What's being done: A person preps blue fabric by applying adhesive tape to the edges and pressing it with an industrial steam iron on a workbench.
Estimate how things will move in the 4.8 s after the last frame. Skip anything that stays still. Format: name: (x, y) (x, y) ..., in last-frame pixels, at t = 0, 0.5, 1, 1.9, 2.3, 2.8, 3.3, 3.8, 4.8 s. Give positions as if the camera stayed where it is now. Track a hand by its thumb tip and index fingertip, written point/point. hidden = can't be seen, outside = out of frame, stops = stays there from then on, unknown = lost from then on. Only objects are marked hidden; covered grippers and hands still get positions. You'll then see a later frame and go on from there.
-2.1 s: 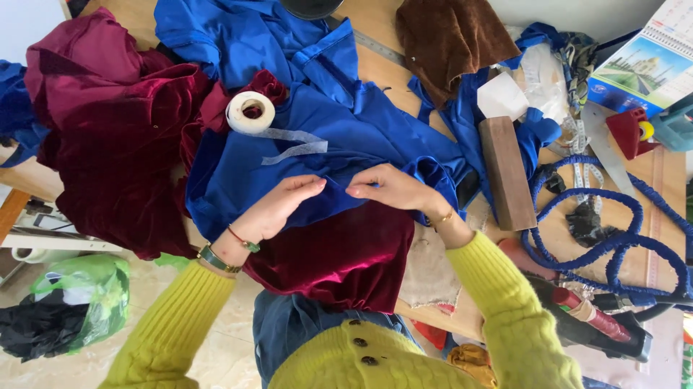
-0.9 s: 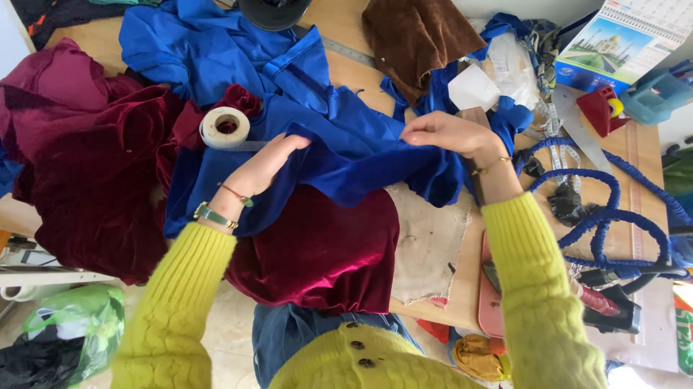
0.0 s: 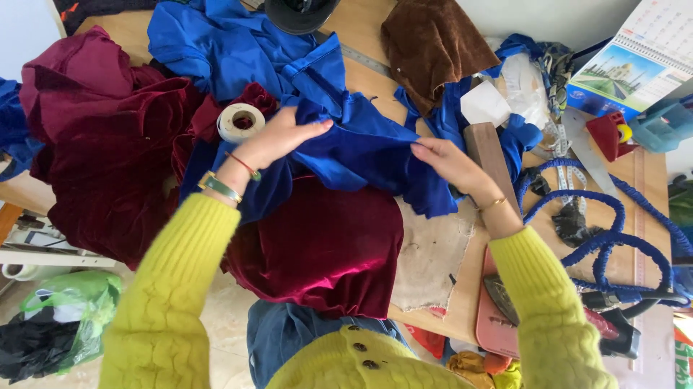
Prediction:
blue velvet garment with satin lining: (330, 151) (333, 150) (323, 175) (319, 181) (318, 178) (317, 180) (319, 182) (320, 178) (321, 174)
left hand: (330, 120)/(331, 116) (298, 139)/(310, 102) (290, 219)/(298, 216) (298, 237)/(300, 237) (333, 273)/(320, 229) (367, 271)/(358, 227) (320, 232)/(338, 207) (326, 223)/(354, 200) (369, 251)/(390, 222)
right hand: (414, 150)/(407, 149) (411, 149)/(406, 137) (394, 215)/(381, 200) (399, 241)/(389, 228) (388, 209)/(387, 200) (374, 179)/(382, 182) (394, 180)/(393, 177) (409, 180)/(412, 189) (420, 208)/(429, 191)

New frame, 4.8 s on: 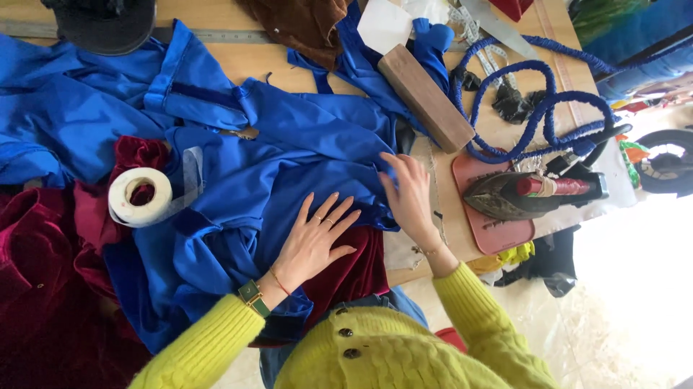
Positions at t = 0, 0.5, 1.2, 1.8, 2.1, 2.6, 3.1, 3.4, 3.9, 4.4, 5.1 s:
roll of white adhesive tape: (140, 197) (140, 197) (140, 197) (140, 197) (140, 197) (140, 197) (140, 197) (140, 197) (147, 186) (153, 188) (144, 193)
left hand: (358, 248)/(362, 209) (365, 247)/(372, 206) (330, 254)/(329, 200) (297, 317)/(275, 289) (309, 321)/(283, 288) (262, 237)/(249, 230) (257, 246)/(258, 229) (315, 271)/(306, 245) (175, 182)/(164, 175) (190, 160)/(181, 155) (131, 187)/(140, 185)
right hand: (381, 177)/(382, 156) (395, 233)/(398, 233) (345, 255)/(343, 209) (304, 290)/(275, 250) (303, 292)/(272, 261) (304, 293)/(273, 260) (323, 239)/(299, 210) (327, 221)/(309, 195) (281, 192)/(265, 173) (178, 147)/(179, 145) (188, 135)/(182, 135)

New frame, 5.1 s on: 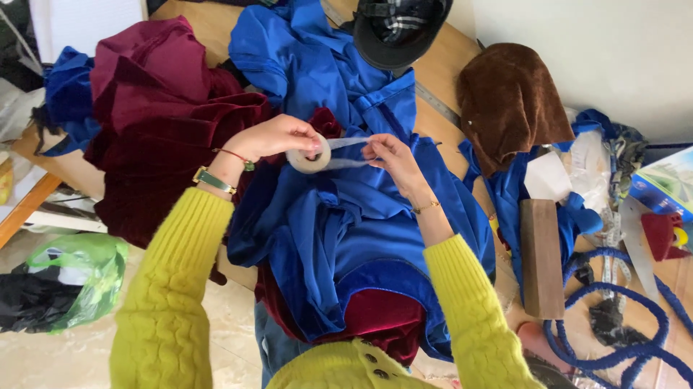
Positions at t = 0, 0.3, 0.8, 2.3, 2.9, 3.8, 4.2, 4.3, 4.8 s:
roll of white adhesive tape: (309, 152) (323, 160) (309, 150) stops
translucent strip of adhesive tape: (352, 163) (355, 172) (363, 193) hidden (392, 282) (395, 277) (398, 281) (398, 281) (406, 283)
left hand: (320, 146)/(321, 149) (343, 151)/(345, 147) (373, 165)/(384, 156) (390, 310)/(386, 312) (383, 319)/(387, 314) (386, 318)/(390, 312) (392, 312)/(393, 307) (392, 310)/(392, 306) (397, 291)/(394, 288)
right hand: (371, 144)/(366, 140) (378, 137)/(362, 151) (370, 170)/(363, 168) (455, 294)/(464, 283) (376, 283)/(376, 282) (407, 280)/(409, 277) (407, 277)/(407, 273) (407, 277)/(410, 265) (410, 277)/(422, 241)

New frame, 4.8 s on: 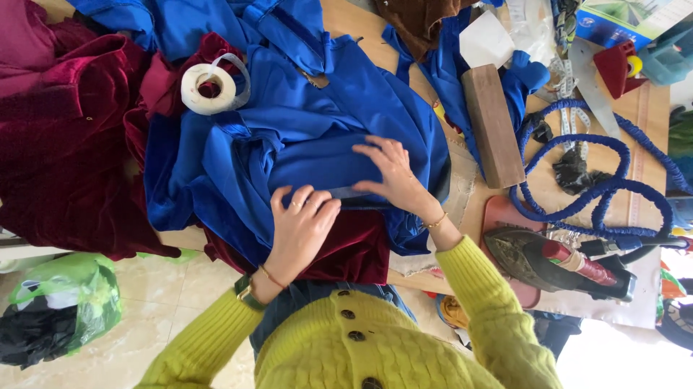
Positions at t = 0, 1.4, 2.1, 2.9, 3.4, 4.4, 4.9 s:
steam iron with red handle and blue hose: (556, 265) (556, 265) (551, 256) (448, 238) (357, 203) (374, 198) (347, 194)
left hand: (339, 204)/(336, 201) (306, 191)/(313, 188) (318, 175)/(344, 179) (327, 170)/(343, 176) (329, 173)/(346, 171) (289, 135)/(309, 132) (295, 138)/(308, 133)
right hand: (354, 187)/(356, 146) (372, 206)/(373, 168) (530, 258)/(561, 222) (443, 252)/(468, 222) (349, 225)/(376, 201) (365, 207)/(397, 188) (333, 200)/(364, 178)

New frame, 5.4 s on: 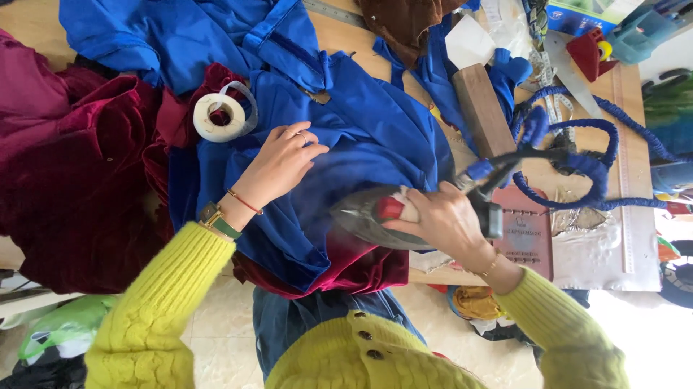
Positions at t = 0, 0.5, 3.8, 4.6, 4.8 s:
roll of white adhesive tape: (219, 117) (219, 117) (219, 117) (233, 116) (233, 115)
steam iron with red handle and blue hose: (409, 217) (408, 215) (564, 241) stops
rectangular wooden block: (484, 117) (484, 117) (407, 147) (489, 136) (487, 135)
right hand: (386, 226)/(412, 201) (380, 221)/(404, 195) (411, 186)/(421, 147) (448, 135)/(468, 106) (372, 128)/(369, 105)

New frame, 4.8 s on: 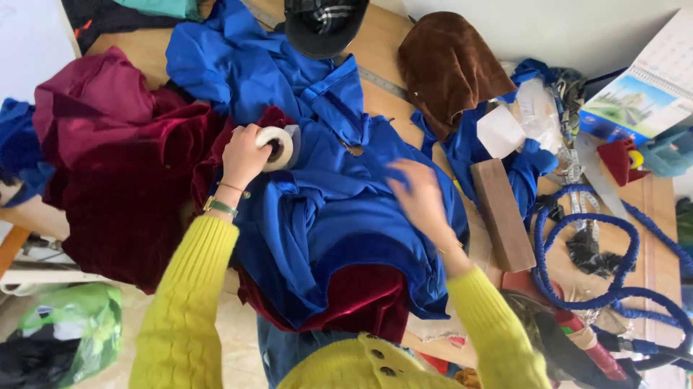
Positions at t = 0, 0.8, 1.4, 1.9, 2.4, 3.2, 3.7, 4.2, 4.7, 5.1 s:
blue velvet garment with satin lining: (346, 214) (346, 214) (346, 214) (346, 214) (337, 205) (329, 201) (328, 189) (337, 185) (331, 174) (319, 145)
roll of white adhesive tape: (273, 148) (246, 106) (253, 108) stops
translucent strip of adhesive tape: hidden hidden (349, 128) (493, 230) (437, 325) hidden hidden hidden hidden hidden
left hand: (271, 147)/(262, 133) (299, 118)/(298, 114) (306, 133)/(309, 128) (358, 238)/(371, 217) (377, 291)/(396, 263) (371, 214)/(382, 205) (297, 228)/(301, 225) (285, 189)/(286, 169) (330, 150)/(345, 135) (293, 109)/(281, 105)
right hand: (390, 184)/(390, 163) (311, 120)/(307, 117) (333, 117)/(333, 118) (479, 236)/(496, 212) (432, 317)/(440, 301) (446, 129)/(447, 128) (471, 71)/(471, 61) (443, 113)/(442, 123) (444, 114)/(438, 126) (422, 87)/(435, 96)

